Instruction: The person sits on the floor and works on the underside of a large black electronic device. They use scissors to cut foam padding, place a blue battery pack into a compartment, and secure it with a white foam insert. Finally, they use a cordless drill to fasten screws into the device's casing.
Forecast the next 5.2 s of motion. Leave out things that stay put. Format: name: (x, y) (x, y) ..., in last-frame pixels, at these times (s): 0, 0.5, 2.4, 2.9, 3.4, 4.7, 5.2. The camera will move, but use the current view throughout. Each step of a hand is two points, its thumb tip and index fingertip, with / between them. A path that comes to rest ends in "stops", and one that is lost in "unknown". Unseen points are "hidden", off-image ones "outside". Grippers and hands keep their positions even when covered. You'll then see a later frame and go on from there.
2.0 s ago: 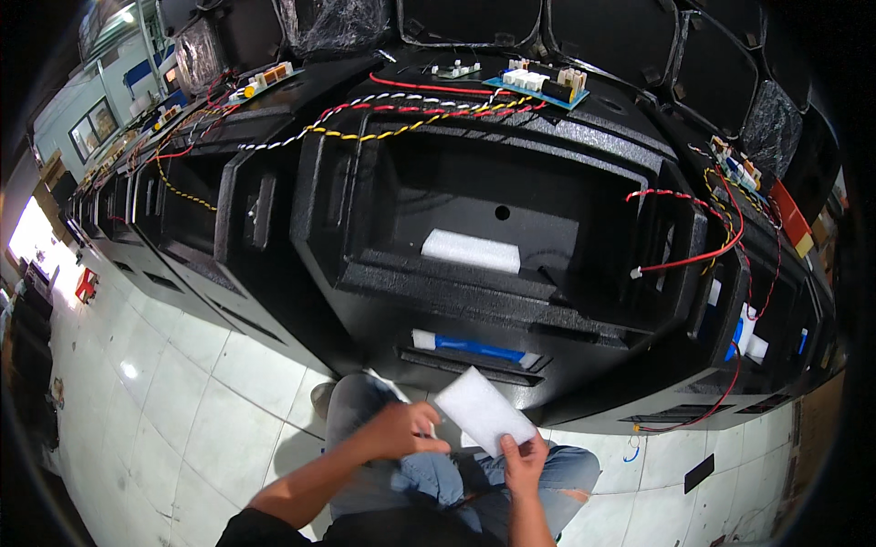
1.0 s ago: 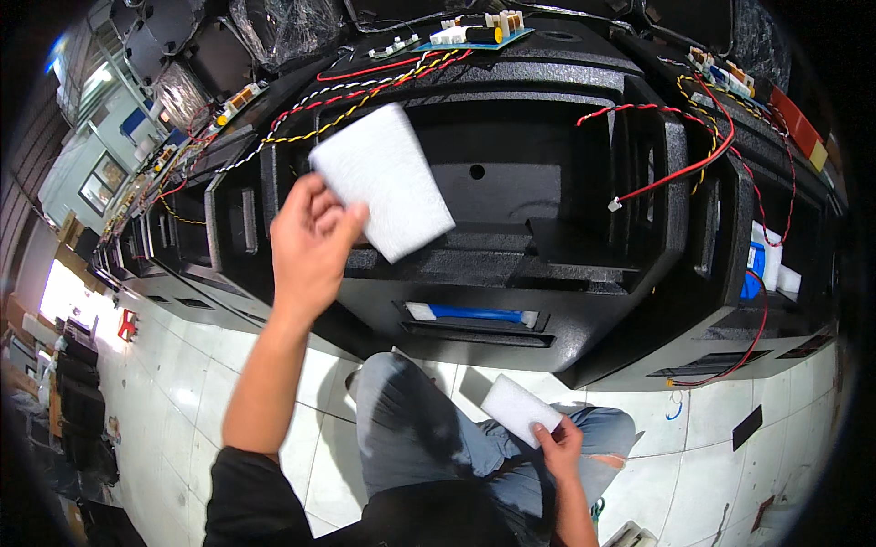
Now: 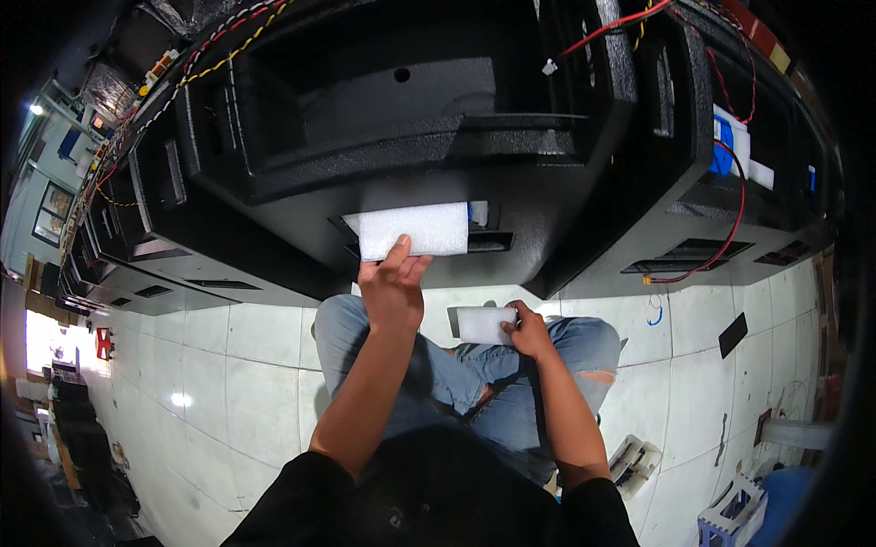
white foam pad: (413, 230) (414, 227) (418, 220) (410, 222) (417, 219) stops
white foam pad: (486, 325) (473, 321) (465, 326) stops
left hand: (402, 240)/(393, 228) (406, 235)/(405, 230) (347, 129)/(336, 138) unknown
right hand: (504, 324)/(508, 307) (489, 318)/(500, 303) (429, 215)/(425, 230) (437, 194)/(432, 215) (400, 222)/(387, 235) (387, 211)/(379, 230) (378, 282)/(381, 293)

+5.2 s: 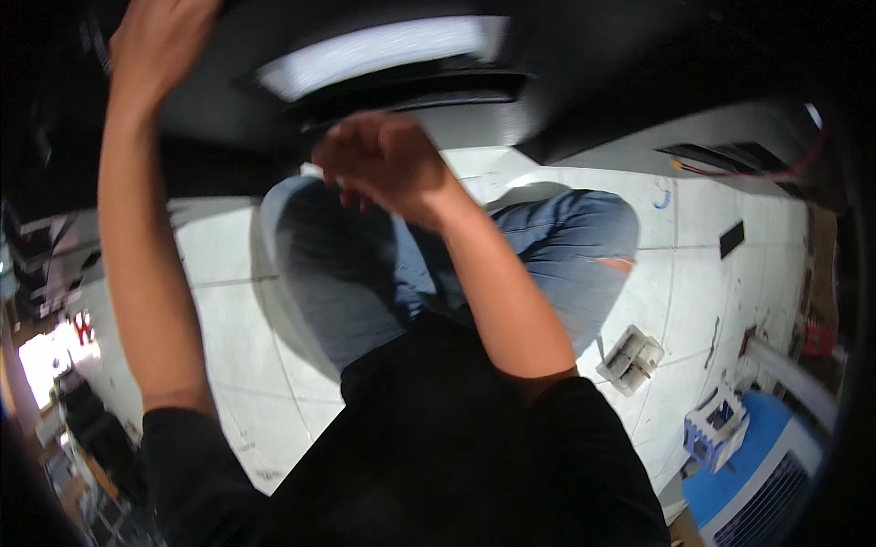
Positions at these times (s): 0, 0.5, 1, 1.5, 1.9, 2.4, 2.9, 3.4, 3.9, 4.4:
green-handled scissors: hidden (590, 321) (674, 302) (526, 250) (379, 321) (323, 213) (339, 171) (356, 137) (507, 157) (475, 140)
left hand: outside (160, 9)/outside outside outside outside outside outside outside (363, 73)/outside (350, 41)/outside
right hand: (327, 158)/(334, 173) (607, 305)/(617, 306) (677, 305)/(678, 297) (549, 280)/(557, 233) (400, 351)/(403, 265) (344, 130)/(338, 175) (345, 83)/(344, 133) (346, 41)/(338, 79) (494, 125)/(477, 150) (440, 139)/(461, 120)

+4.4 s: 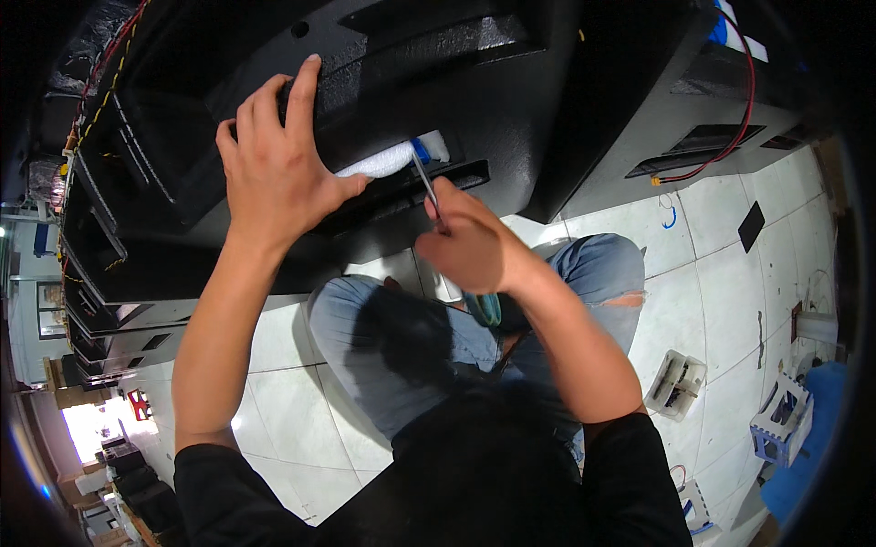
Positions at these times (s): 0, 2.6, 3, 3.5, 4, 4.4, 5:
green-handled scissors: (445, 232) (386, 298) (445, 263) (398, 247) (409, 212) (386, 212) (396, 202)
right hand: (425, 236)/(438, 216) (340, 230)/(364, 262) (476, 275)/(461, 250) (392, 258)/(398, 243) (404, 199)/(412, 205) (378, 200)/(385, 209) (385, 194)/(390, 197)

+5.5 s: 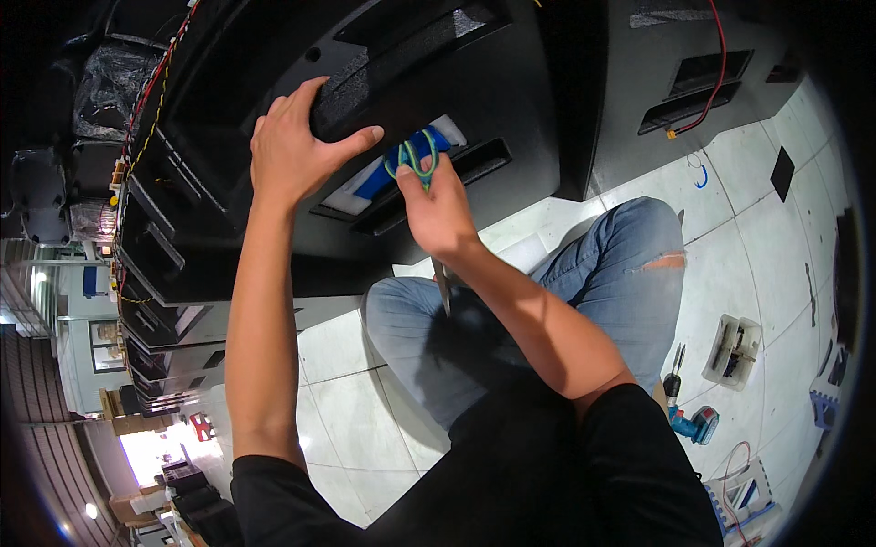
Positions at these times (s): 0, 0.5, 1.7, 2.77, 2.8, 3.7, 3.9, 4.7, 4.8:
white foam pad: (523, 254) (523, 254) (523, 254) (523, 254) (523, 254) (466, 276) (406, 315) (396, 319) (396, 319)
green-handled scissors: (423, 178) (388, 202) (356, 205) (716, 301) (712, 303) (699, 316) (699, 316) hidden hidden
long knife with dark handle: hidden hidden hidden hidden hidden (717, 270) (740, 251) (388, 328) (389, 330)
left hand: (376, 136)/(323, 84) (378, 134)/(325, 82) (372, 129)/(317, 82) (518, 279)/(507, 253) (519, 278)/(506, 250) (505, 297)/(466, 260) (448, 311)/(385, 290) (422, 317)/(362, 310) (422, 317)/(364, 310)
right hand: (402, 172)/(412, 172) (369, 195)/(384, 193) (342, 208)/(361, 201) (718, 318)/(728, 309) (712, 320)/(724, 310) (713, 284)/(711, 297) (719, 308)/(717, 301) (433, 379)/(422, 353) (433, 379)/(421, 354)

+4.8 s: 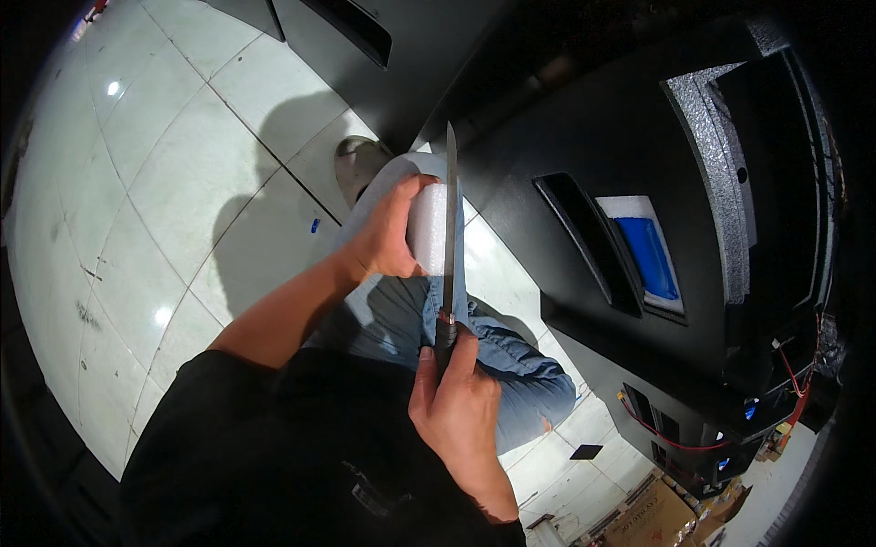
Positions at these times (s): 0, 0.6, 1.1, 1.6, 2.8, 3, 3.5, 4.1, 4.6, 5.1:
white foam pad: (431, 228) (427, 227) (434, 231) (440, 227) (447, 227) (449, 224) (441, 209) (434, 204) (435, 202) (428, 205)
long knife with dark handle: (449, 257) (430, 284) (421, 297) (438, 245) (420, 289) (424, 271) (422, 258) (417, 262) stops
left hand: (441, 256)/(433, 182) (434, 253)/(425, 180) (435, 250)/(431, 188) (439, 250)/(434, 181) (435, 242)/(432, 175) (436, 239)/(432, 175) (424, 238)/(428, 172) (417, 231)/(423, 173) (418, 230)/(426, 170) (402, 239)/(416, 174)
right hand: (428, 353)/(454, 327) (420, 351)/(445, 327) (411, 359)/(434, 344) (423, 327)/(443, 324) (418, 354)/(432, 340) (410, 336)/(433, 329) (414, 329)/(429, 320) (410, 324)/(424, 313) stops

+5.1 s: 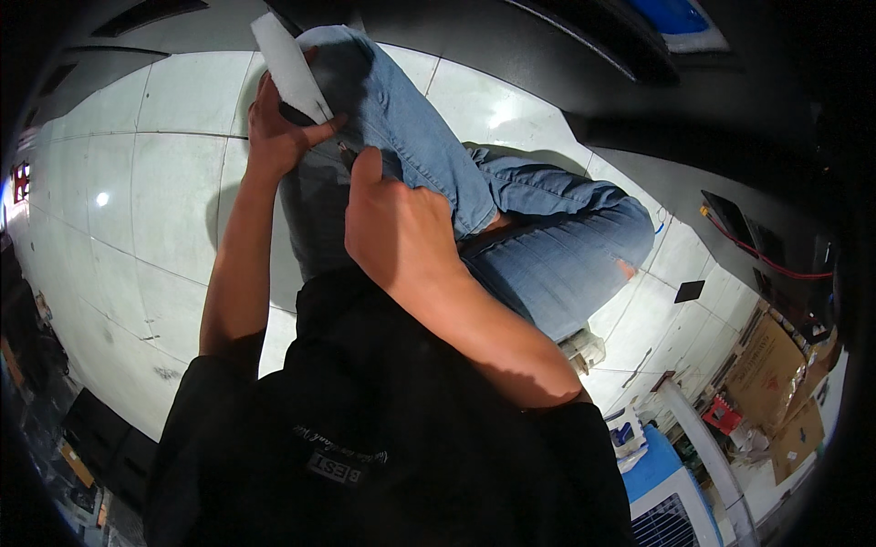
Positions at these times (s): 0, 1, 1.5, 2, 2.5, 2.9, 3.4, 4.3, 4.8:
white foam pad: (290, 70) (281, 66) (289, 64) (278, 79) (274, 80) (257, 97) (31, 353) (470, 73) outside
long knife with dark handle: (333, 130) (329, 129) (331, 126) (320, 131) (324, 130) (311, 118) (389, 157) (645, 259) (642, 265)
left hand: (336, 122)/(308, 56) (334, 117)/(304, 55) (313, 132)/(273, 59) (315, 74)/(274, 29) (313, 77)/(266, 32) (277, 101)/(203, 64) unknown
right hand: (370, 195)/(376, 175) (360, 187)/(365, 172) (362, 181)/(368, 165) (359, 193)/(365, 186) (361, 184)/(365, 176) (360, 178)/(370, 168) (424, 213)/(434, 211) (585, 293)/(595, 278) (596, 291)/(595, 276)

